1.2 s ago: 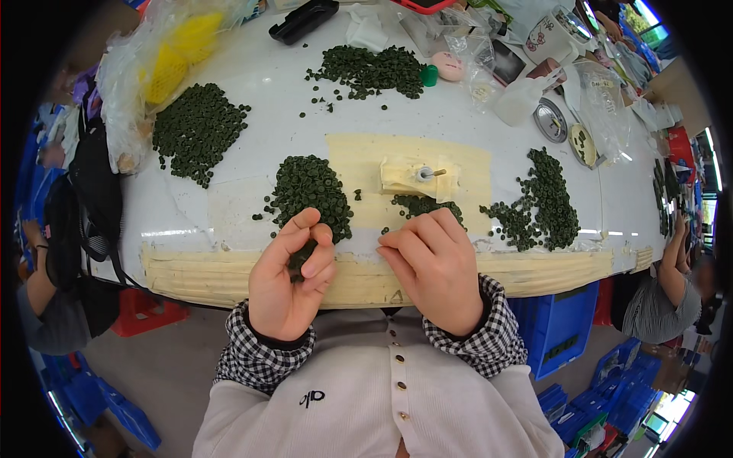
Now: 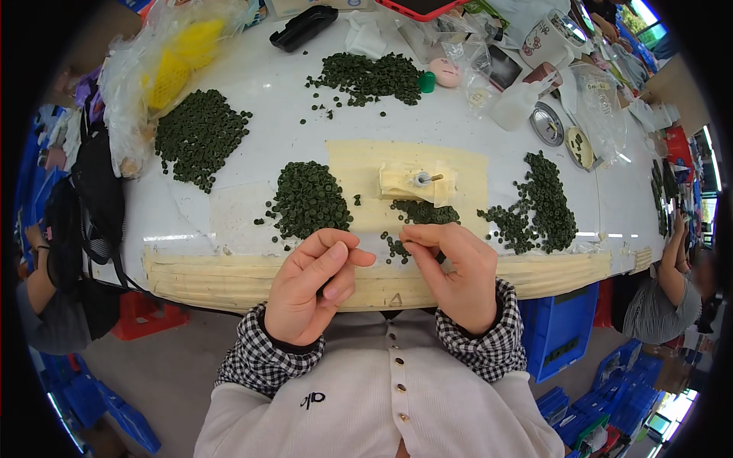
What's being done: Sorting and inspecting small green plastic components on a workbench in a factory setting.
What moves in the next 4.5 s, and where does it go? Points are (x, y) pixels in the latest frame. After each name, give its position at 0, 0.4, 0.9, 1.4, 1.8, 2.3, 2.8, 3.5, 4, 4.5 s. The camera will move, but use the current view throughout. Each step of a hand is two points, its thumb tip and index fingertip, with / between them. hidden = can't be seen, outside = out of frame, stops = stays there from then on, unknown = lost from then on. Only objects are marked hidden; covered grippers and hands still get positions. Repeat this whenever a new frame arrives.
handful of small green plastic components: (322, 289) hidden hidden hidden hidden (344, 268) stops
small green plastic component: (402, 242) (402, 245) (405, 251) (404, 261) (404, 262) (405, 257) (399, 264) (399, 259) (389, 265) (388, 258)
left hand: (333, 248)/(351, 240) (337, 249)/(352, 242) (344, 250)/(362, 240) (353, 254)/(374, 244) (360, 255)/(378, 247) (366, 268)/(379, 249) (367, 266)/(381, 250) (368, 264)/(378, 247) (374, 267)/(389, 256) (377, 261)/(389, 251)
right hand: (415, 244)/(416, 231) (415, 251)/(418, 240) (418, 258)/(410, 243) (417, 268)/(406, 253) (419, 267)/(409, 251) (416, 264)/(412, 250) (408, 266)/(411, 256) (411, 263)/(411, 254) (402, 265)/(407, 258) (403, 263)/(404, 252)

